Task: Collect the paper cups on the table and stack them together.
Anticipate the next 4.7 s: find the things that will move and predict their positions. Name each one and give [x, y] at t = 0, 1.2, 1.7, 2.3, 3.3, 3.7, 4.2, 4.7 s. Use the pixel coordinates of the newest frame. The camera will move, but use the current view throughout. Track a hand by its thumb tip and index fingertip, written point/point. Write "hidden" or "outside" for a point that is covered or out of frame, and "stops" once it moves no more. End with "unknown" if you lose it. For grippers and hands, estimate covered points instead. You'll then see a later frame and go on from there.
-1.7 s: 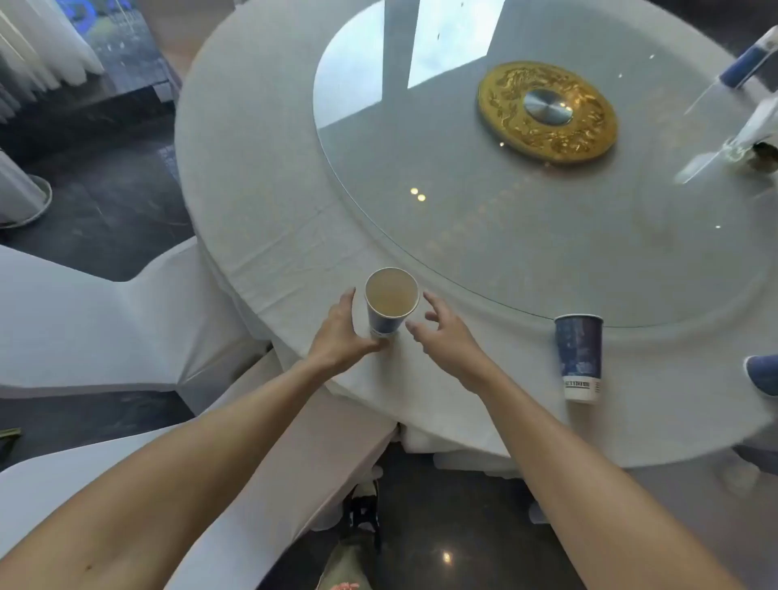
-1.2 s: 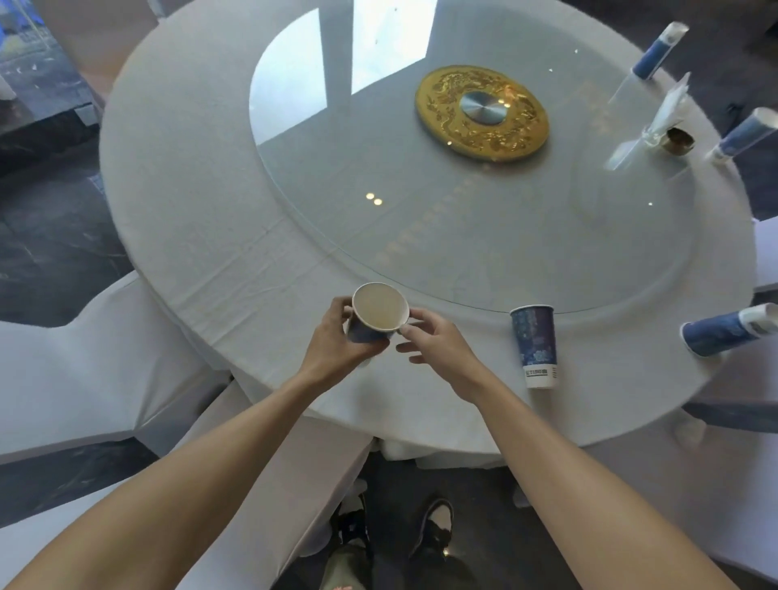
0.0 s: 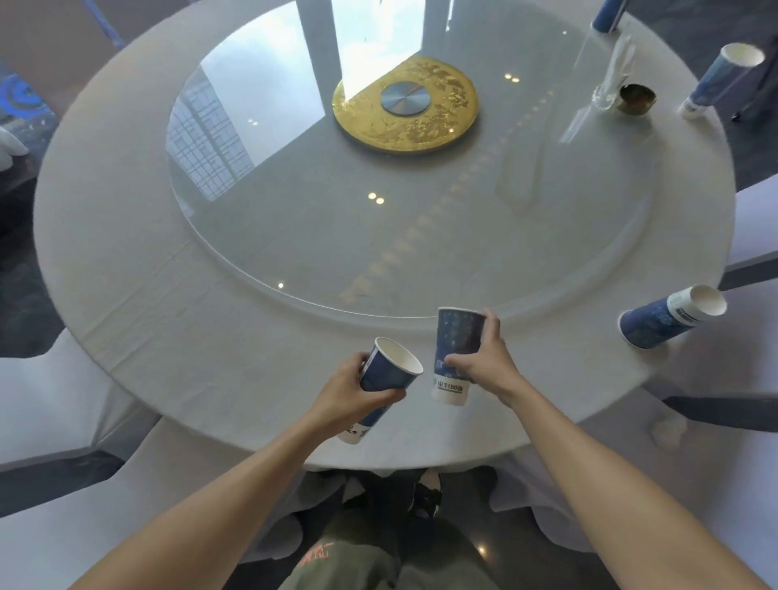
blue paper cup: [381, 387] [568, 414] [619, 390] [679, 375] [773, 409] [751, 424] [664, 407] [665, 421]
blue paper cup: [456, 354] [607, 399] [655, 366] [720, 350] outside outside [685, 398] [686, 411]
blue paper cup: [669, 317] [669, 317] [669, 317] [742, 316] outside [737, 405] [658, 394] [661, 410]
crumpled white tissue: [667, 432] [667, 432] [667, 432] [667, 432] [667, 432] [667, 432] [667, 432] [752, 426]
left hand: [404, 394]/[384, 361] [587, 436]/[569, 392] [642, 407]/[600, 373] [708, 392]/[662, 361] outside/[758, 390] [764, 448]/[727, 400] [677, 425]/[647, 391] [677, 439]/[653, 401]
right hand: [451, 361]/[485, 310] [619, 398]/[630, 380] [689, 316]/[658, 273] [751, 334]/[776, 322] outside outside [680, 441]/[671, 401] [687, 461]/[670, 448]

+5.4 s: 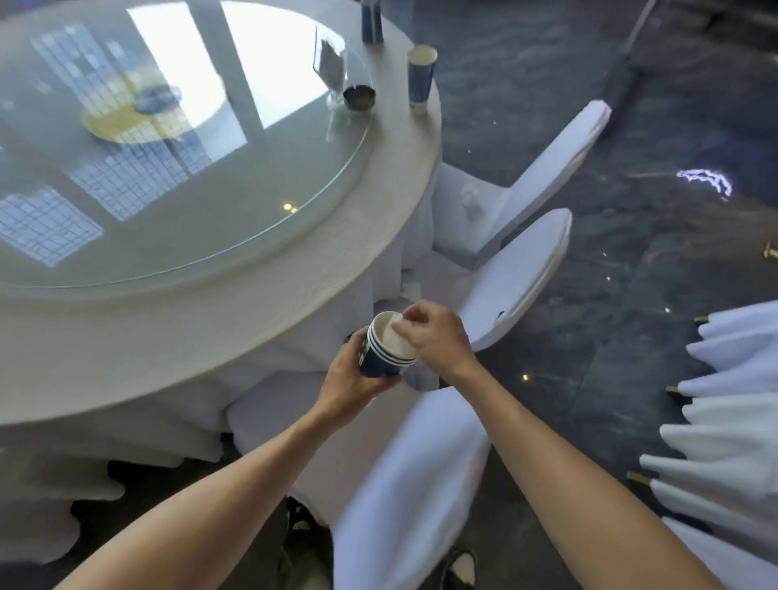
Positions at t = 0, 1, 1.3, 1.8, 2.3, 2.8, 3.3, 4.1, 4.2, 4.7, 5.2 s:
blue paper cup: [379, 360] [408, 302] [400, 287] [393, 301] [422, 276] [474, 197] [491, 165] [460, 175] [459, 183] [474, 185] [486, 131]
blue paper cup: [391, 337] [408, 284] [397, 274] [388, 292] [418, 269] [467, 188] [487, 158] [452, 172] [451, 180] [467, 183] [477, 126]
crumpled white tissue: [411, 292] [411, 292] [411, 292] [423, 279] [438, 263] [473, 166] [465, 168] [456, 170] [455, 179] [471, 181] hidden
crumpled white tissue: [470, 197] [470, 197] [470, 197] [470, 197] [470, 197] [470, 197] [470, 197] [470, 197] [470, 197] [479, 193] [470, 100]
left hand: [401, 382]/[387, 334] [432, 303]/[396, 288] [422, 287]/[388, 279] [411, 299]/[377, 297] [441, 274]/[409, 273] [496, 195]/[461, 189] [510, 166]/[477, 156] [475, 169]/[445, 173] [474, 180]/[446, 182] [489, 179]/[459, 185] [503, 126]/[470, 130]
right hand: [398, 323]/[402, 323] [449, 249]/[437, 220] [432, 252]/[414, 227] [423, 295]/[397, 289] [442, 258]/[442, 257] [484, 159]/[482, 167] [495, 152]/[499, 156] [472, 174]/[452, 164] [473, 186]/[452, 177] [486, 187]/[479, 189] [479, 105]/[480, 101]

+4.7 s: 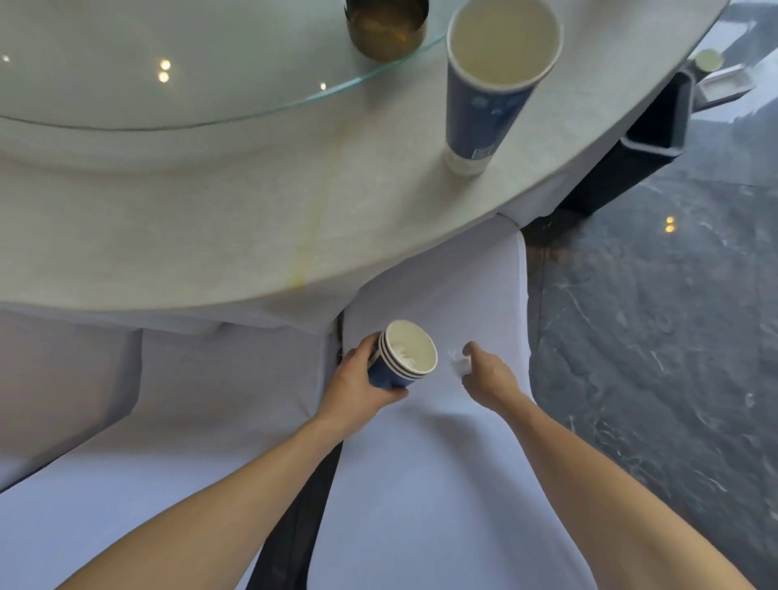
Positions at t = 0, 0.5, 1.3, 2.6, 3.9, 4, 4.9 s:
blue paper cup: [389, 370] [397, 367] [287, 331] [637, 251] outside outside outside
blue paper cup: [410, 347] [424, 331] [330, 290] [631, 126] outside outside outside
blue paper cup: [492, 85] [492, 85] [492, 85] [578, 365] outside outside outside
crumpled white tissue: [461, 362] [455, 280] [307, 304] [642, 142] outside outside outside
left hand: [411, 393]/[388, 337] [424, 410]/[396, 322] [314, 371]/[285, 288] [728, 297]/[601, 118] outside outside outside
right hand: [472, 372]/[470, 359] [443, 315]/[465, 309] [374, 145]/[459, 57] [558, 400]/[636, 336] outside outside outside

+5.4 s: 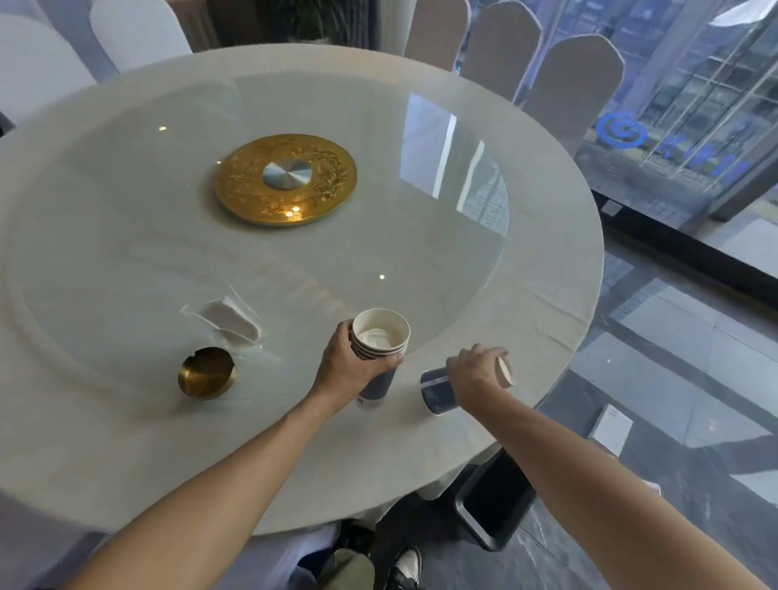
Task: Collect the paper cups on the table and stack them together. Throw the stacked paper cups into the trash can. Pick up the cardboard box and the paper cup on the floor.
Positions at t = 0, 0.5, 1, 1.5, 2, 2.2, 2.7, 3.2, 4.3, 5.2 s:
blue paper cup: [378, 352] [500, 300] [620, 409] [616, 456] hidden hidden hidden hidden hidden hidden
blue paper cup: [381, 330] [496, 282] [619, 392] [611, 437] [520, 491] [501, 502] [514, 473] hidden hidden hidden
blue paper cup: [377, 380] [501, 331] [614, 419] hidden hidden hidden hidden hidden hidden hidden
blue paper cup: [459, 384] [515, 397] [601, 448] [597, 479] hidden hidden hidden hidden hidden hidden
crumpled white tissue: [378, 337] [498, 286] [622, 397] [619, 443] [520, 490] [500, 500] hidden hidden hidden hidden
left hand: [401, 358]/[368, 330] [528, 308]/[492, 278] [628, 439]/[612, 384] [635, 490]/[606, 434] [515, 514]/[514, 484] [497, 514]/[497, 502] [497, 500]/[498, 487] [625, 487]/[608, 456] outside/[759, 442] [641, 440]/[626, 428]
right hand: [469, 389]/[465, 362] [510, 431]/[528, 399] [581, 458]/[604, 437] [657, 460]/[632, 457] [537, 504]/[527, 494] [515, 518]/[504, 507] [517, 513]/[512, 500] [647, 517]/[644, 511] outside [648, 483]/[657, 480]

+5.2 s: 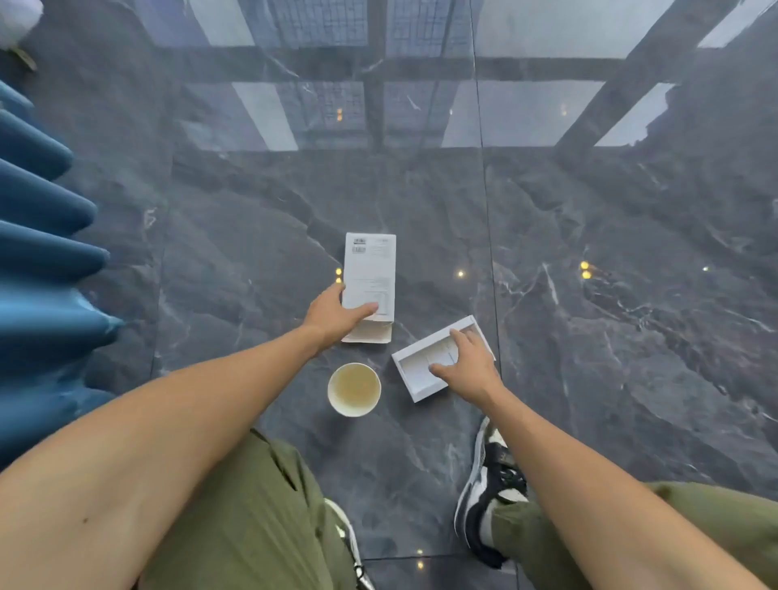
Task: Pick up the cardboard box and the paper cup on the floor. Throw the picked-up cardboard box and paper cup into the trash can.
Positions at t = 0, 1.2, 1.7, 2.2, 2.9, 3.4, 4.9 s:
white cardboard box: [368, 285] [361, 253] [304, 286] [321, 279] [181, 362] outside outside
white cardboard box tray: [440, 359] [385, 275] [332, 299] [352, 291] [119, 507] hidden hidden
blue paper cup with cream base: [354, 389] [354, 389] [354, 389] [368, 363] [393, 517] hidden hidden
left hand: [375, 303]/[351, 287] [370, 271]/[361, 272] [324, 300]/[312, 298] [344, 295]/[323, 291] [61, 548]/[34, 446] unknown
right hand: [432, 366]/[453, 334] [398, 274]/[405, 283] [373, 403]/[397, 347] [351, 390]/[365, 352] [292, 578]/[405, 457] unknown

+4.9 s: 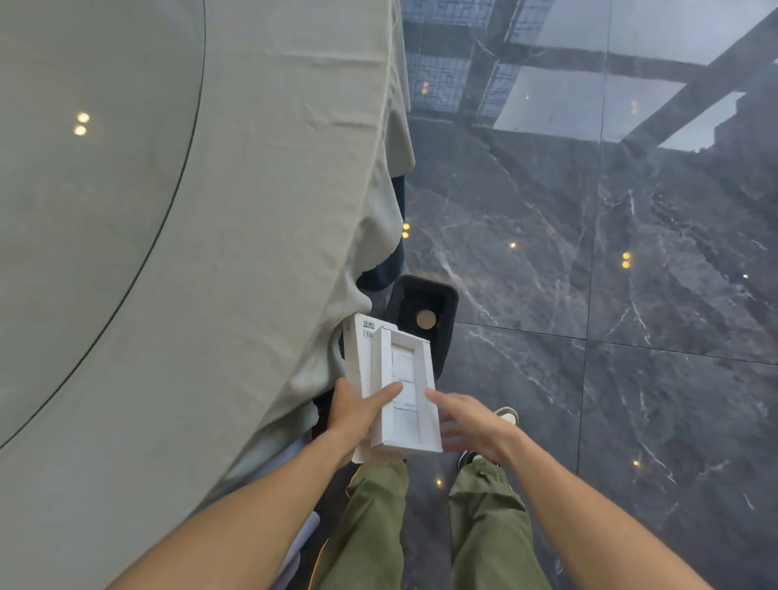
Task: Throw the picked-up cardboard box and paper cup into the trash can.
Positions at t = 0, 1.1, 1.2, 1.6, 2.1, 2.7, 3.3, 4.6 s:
white cardboard box: [361, 371] [383, 386] [385, 384] [394, 376] [421, 352] [395, 339] [411, 328] [428, 335]
white cardboard box tray: [406, 391] [410, 320] [410, 320] [410, 320] hidden hidden hidden hidden
left hand: [399, 385]/[371, 379] [365, 379]/[364, 392] [366, 376]/[367, 388] [379, 374]/[378, 383] [401, 383]/[407, 384] [394, 379]/[386, 368] [401, 341]/[401, 346] [435, 353]/[432, 354]
right hand: [424, 397]/[421, 407] [432, 353]/[441, 353] [426, 360]/[435, 366] [419, 390]/[412, 394] [431, 349]/[439, 365] [430, 362]/[430, 369] [442, 395]/[442, 398] [480, 412]/[478, 416]

